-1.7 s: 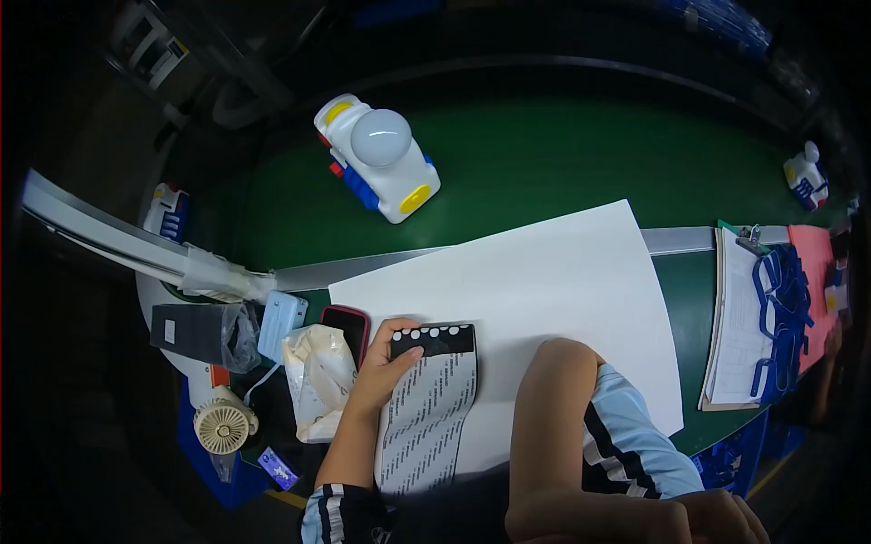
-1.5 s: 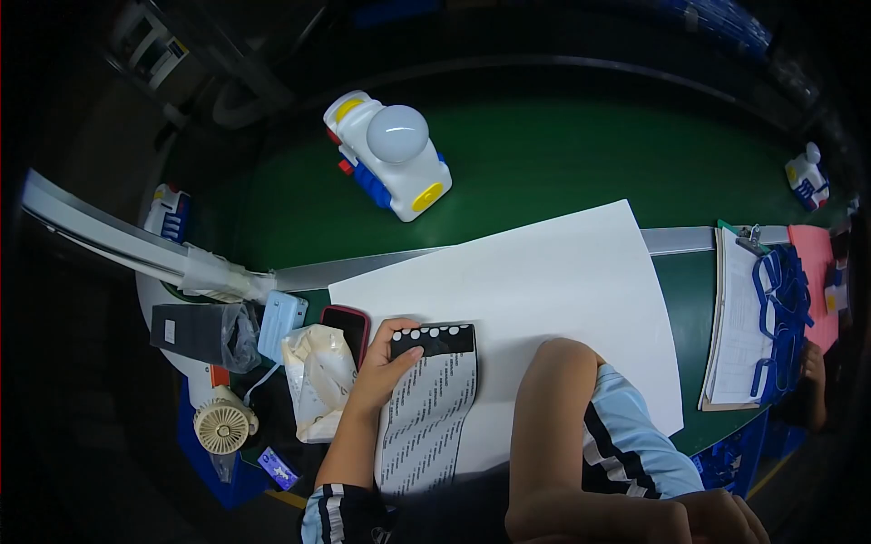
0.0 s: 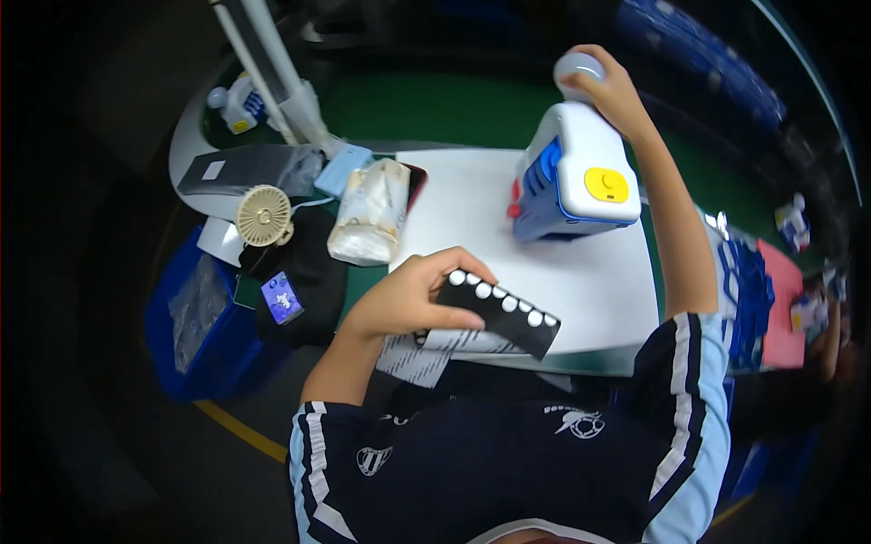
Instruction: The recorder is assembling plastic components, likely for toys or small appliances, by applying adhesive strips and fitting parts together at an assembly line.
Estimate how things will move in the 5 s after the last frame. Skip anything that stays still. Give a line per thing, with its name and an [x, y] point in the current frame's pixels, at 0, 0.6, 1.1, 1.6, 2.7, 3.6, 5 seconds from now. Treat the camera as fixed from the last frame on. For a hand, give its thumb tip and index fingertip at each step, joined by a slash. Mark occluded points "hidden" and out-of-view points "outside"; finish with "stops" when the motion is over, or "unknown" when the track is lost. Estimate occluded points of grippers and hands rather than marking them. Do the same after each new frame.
black adhesive pad sheet: [487, 316] [535, 383] [540, 353] [539, 347] [533, 352] [540, 366] [532, 362]
white and blue toy projector: [574, 174] [540, 275] [530, 250] [530, 252] [532, 256] stops
left hand: [483, 323]/[490, 276] [533, 395]/[544, 371] [531, 359]/[534, 331] [528, 358]/[521, 332] [533, 362]/[527, 348] [529, 381]/[518, 367] [534, 374]/[510, 359]
right hand: [561, 82]/[568, 53] [506, 212]/[494, 208] [539, 163]/[535, 164] [569, 354]/[586, 315] [575, 357]/[587, 344] [580, 330]/[582, 325] [556, 371]/[569, 358]

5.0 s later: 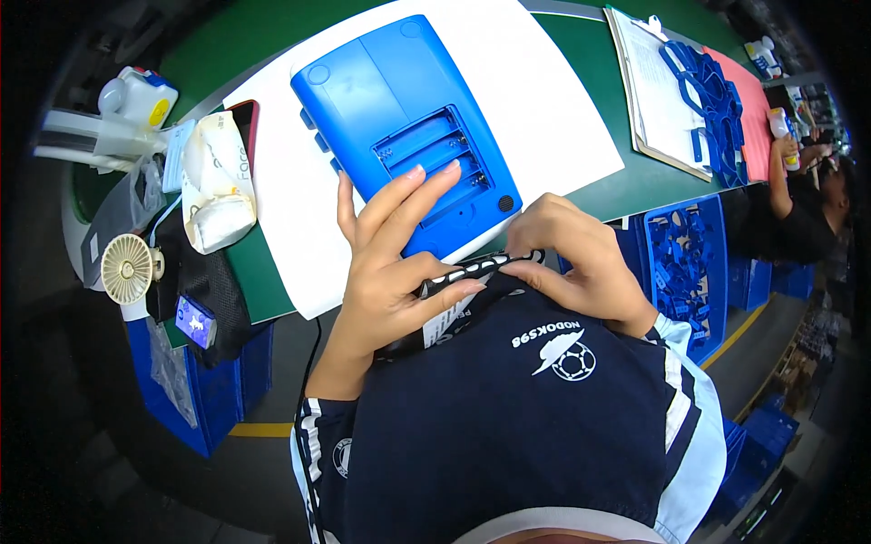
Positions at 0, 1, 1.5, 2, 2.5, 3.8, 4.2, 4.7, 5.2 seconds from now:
black adhesive pad sheet: [470, 276] [473, 274] [475, 274] [477, 275] [481, 272] [477, 275] [478, 275] [478, 274] [459, 293]
round black foot pad: hidden [502, 81] [413, 28] [414, 27] [414, 26] hidden hidden hidden [445, 23]
round black foot pad: hidden hidden hidden hidden hidden [332, 66] [330, 71] [329, 67] [353, 52]
right hand: [510, 274]/[520, 252] [505, 94]/[508, 73] [418, 21]/[415, 22] [416, 21]/[421, 25] [419, 19]/[431, 13] [327, 49]/[349, 40] [324, 54]/[347, 43] [343, 56]/[347, 21] [494, 283]/[499, 268]

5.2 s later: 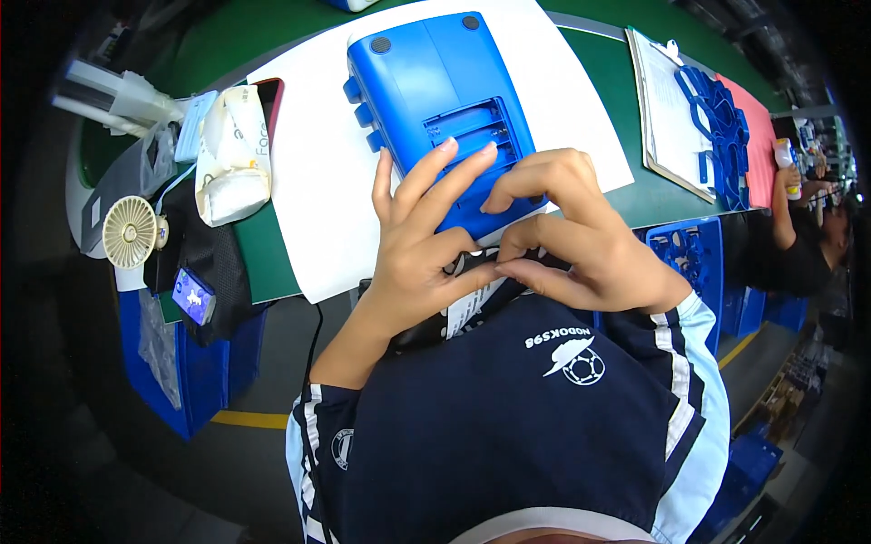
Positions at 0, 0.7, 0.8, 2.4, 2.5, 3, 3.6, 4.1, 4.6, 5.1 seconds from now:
black adhesive pad sheet: [479, 279] [491, 259] [491, 259] hidden hidden [490, 270] [433, 284] [399, 235] [379, 235] [403, 237]
white and blue toy projector: [442, 116] [444, 121] [445, 121] hidden hidden [454, 129] [461, 124] outside outside outside
white and blue toy projector: [357, 4] [357, 4] [357, 4] [357, 4] [357, 4] [357, 4] [357, 4] [357, 4] [357, 4] outside
right hand: [516, 269]/[524, 254] [526, 255]/[534, 231] [521, 262]/[528, 236] [492, 233]/[499, 221] [488, 236]/[499, 222] [573, 155]/[562, 154] [511, 169]/[440, 173] outside outside outside

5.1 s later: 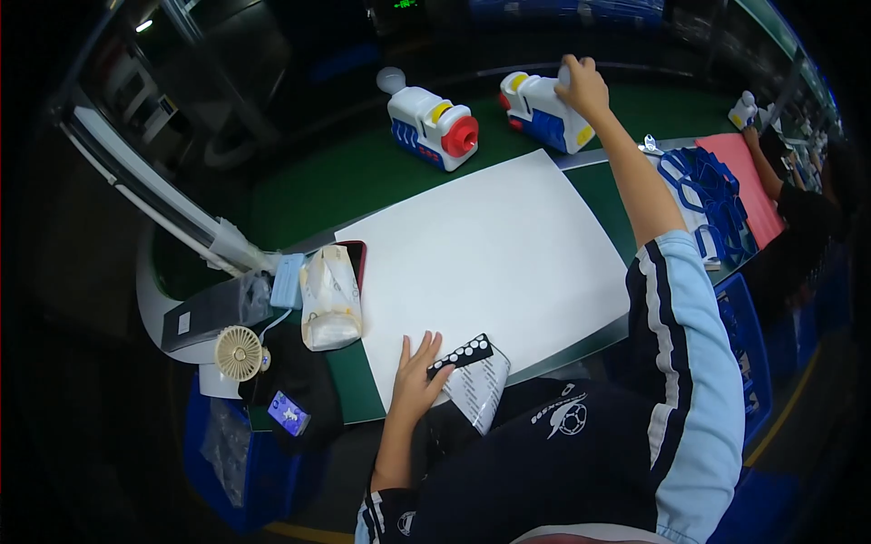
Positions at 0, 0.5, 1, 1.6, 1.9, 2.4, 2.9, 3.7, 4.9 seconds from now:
black adhesive pad sheet: [470, 370] [464, 381] [465, 397] [537, 353] [531, 357] stops
white and blue toy projector: [548, 112] [578, 260] [467, 344] [515, 257] [499, 262] stops
round black foot pad: hidden hidden hidden hidden hidden hidden [582, 308] [566, 314] [562, 317]
left hand: [452, 368]/[444, 348] [444, 377]/[441, 353] [459, 403]/[450, 394] [534, 358]/[511, 355] [525, 359]/[490, 364] [535, 377]/[495, 369] [532, 379]/[500, 367] [533, 380]/[503, 369] [537, 387]/[501, 368]
right hand: [560, 85]/[565, 58] [526, 119]/[517, 102] [454, 244]/[435, 209] [442, 183]/[444, 184] [570, 365]/[568, 331] [575, 348]/[580, 329] [585, 309]/[587, 303] [569, 313]/[567, 308] [564, 354]/[567, 334]

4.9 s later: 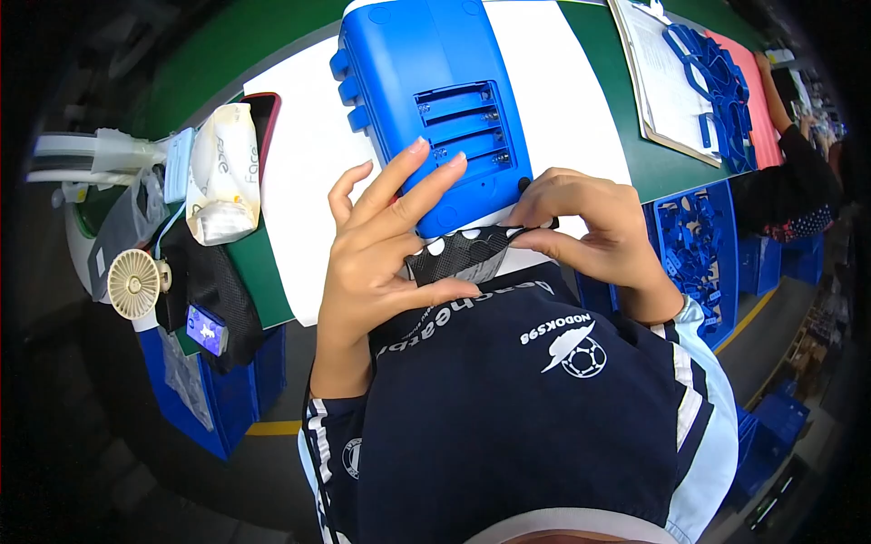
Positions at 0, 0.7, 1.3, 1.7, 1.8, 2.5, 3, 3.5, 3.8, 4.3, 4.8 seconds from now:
white and blue toy projector: [435, 112] [435, 114] [431, 121] [428, 121] [431, 120] [429, 114] [427, 117] [421, 122] stops
round black foot pad: hidden [494, 21] [462, 8] [459, 9] [460, 9] [450, 7] stops
round black foot pad: hidden hidden hidden hidden hidden hidden [515, 183] [359, 22] [353, 27] stops
left hand: [477, 296]/[425, 263] [468, 287]/[414, 272] [465, 289]/[419, 269] [466, 290]/[421, 268] [467, 290]/[422, 267] [470, 297]/[412, 266] [468, 291]/[408, 273] stops
right hand: [520, 250]/[529, 223] [518, 22]/[510, 23] [478, 1]/outside [472, 9]/[468, 9] [482, 18]/[479, 4] [504, 263]/[497, 221] [524, 178]/[530, 163] [368, 8]/[371, 8] [350, 11]/[355, 15] [351, 17]/[355, 14] [370, 34]/[372, 10]

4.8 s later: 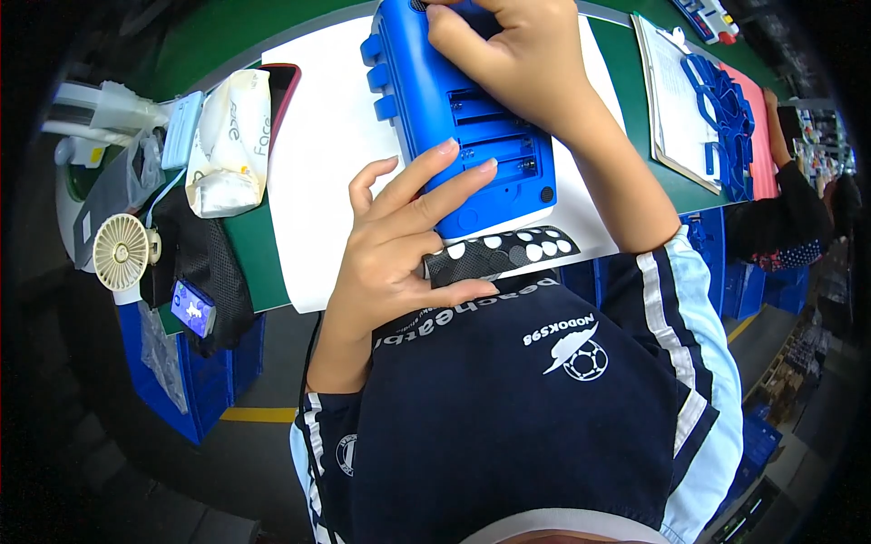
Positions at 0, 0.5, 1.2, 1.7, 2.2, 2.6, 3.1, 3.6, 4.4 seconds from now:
black adhesive pad sheet: [497, 256] [484, 258] [483, 258] [496, 258] [492, 257] [494, 264] [481, 258] [406, 272] [361, 252]
white and blue toy projector: [465, 116] [449, 113] [458, 112] [465, 109] [468, 108] [469, 113] [451, 111] [395, 119] outside
round black foot pad: hidden hidden hidden [487, 198] [475, 212] [476, 218] [445, 219] [445, 219] hidden
left hand: [491, 290]/[432, 268] [481, 294]/[421, 270] [491, 297]/[432, 264] [501, 292]/[440, 263] [503, 289]/[442, 262] [503, 294]/[441, 267] [469, 297]/[413, 270] [399, 310]/[363, 282] [351, 249]/[337, 200]
right hand: [447, 15]/outside [508, 193]/[499, 147] [527, 258]/[530, 234] [505, 206]/[507, 196] [495, 211]/[498, 204] [493, 220]/[503, 198] [553, 143]/[524, 166] [482, 187]/[430, 162] outside

